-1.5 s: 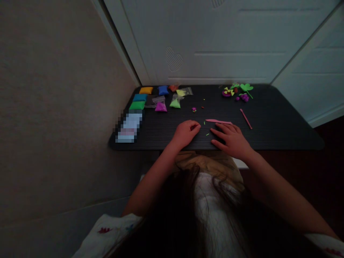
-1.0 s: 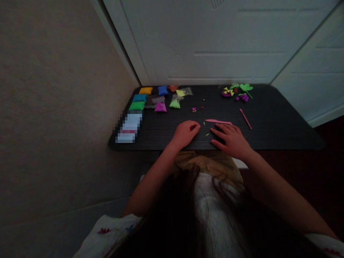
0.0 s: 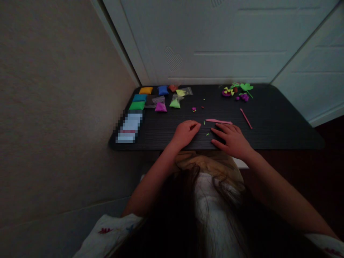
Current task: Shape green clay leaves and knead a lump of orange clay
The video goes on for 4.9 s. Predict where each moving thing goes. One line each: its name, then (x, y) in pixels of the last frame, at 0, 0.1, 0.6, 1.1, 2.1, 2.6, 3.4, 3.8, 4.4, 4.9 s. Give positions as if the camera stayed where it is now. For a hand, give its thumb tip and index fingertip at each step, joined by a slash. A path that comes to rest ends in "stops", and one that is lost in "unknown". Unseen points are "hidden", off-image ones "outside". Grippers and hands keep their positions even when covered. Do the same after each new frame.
pink plastic clay knife: (218, 121) (218, 121) (218, 121) (218, 121) (218, 121) (218, 121) (218, 121) (218, 120) (225, 121) (225, 122)
left hand: (201, 125)/(201, 128) (201, 125)/(201, 128) (200, 125)/(200, 129) (200, 125)/(200, 128) (200, 125)/(200, 128) (200, 126)/(200, 128) (200, 126)/(200, 129) (200, 126)/(200, 129) (205, 133)/(204, 131) (207, 134)/(207, 135)
right hand: (214, 141)/(212, 129) (214, 141)/(212, 129) (214, 141)/(212, 130) (214, 141)/(211, 131) (214, 142)/(211, 131) (214, 140)/(213, 128) (215, 133)/(216, 131) (216, 131)/(215, 130) (230, 123)/(230, 124) (213, 132)/(213, 131)

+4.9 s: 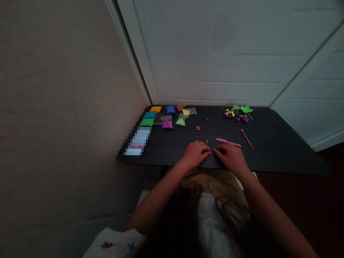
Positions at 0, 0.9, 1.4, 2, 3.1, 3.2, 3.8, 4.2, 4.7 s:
small green clay leaf: hidden hidden hidden hidden (210, 152) (210, 153) (222, 145) (219, 146) (219, 147)
right hand: (216, 151)/(216, 150) (211, 161)/(209, 152) (211, 162)/(210, 152) (210, 164)/(208, 153) (215, 155)/(212, 152) (213, 155)/(212, 154) (224, 147)/(225, 148) (223, 146)/(223, 147) (221, 146)/(218, 146)

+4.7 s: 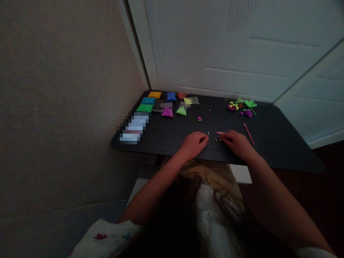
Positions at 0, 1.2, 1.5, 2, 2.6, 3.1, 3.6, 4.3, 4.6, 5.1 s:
left hand: (208, 139)/(209, 141) (208, 139)/(209, 141) (208, 139)/(209, 141) (207, 138)/(209, 139) (214, 142)/(214, 144) (218, 142)/(215, 142) (216, 142)/(216, 141) (215, 145)/(216, 140) (215, 147)/(217, 141) (214, 148)/(216, 141)
right hand: (223, 139)/(219, 139) (223, 138)/(218, 137) (222, 140)/(218, 140) (222, 138)/(219, 138) (222, 142)/(218, 140) (226, 136)/(222, 132) stops

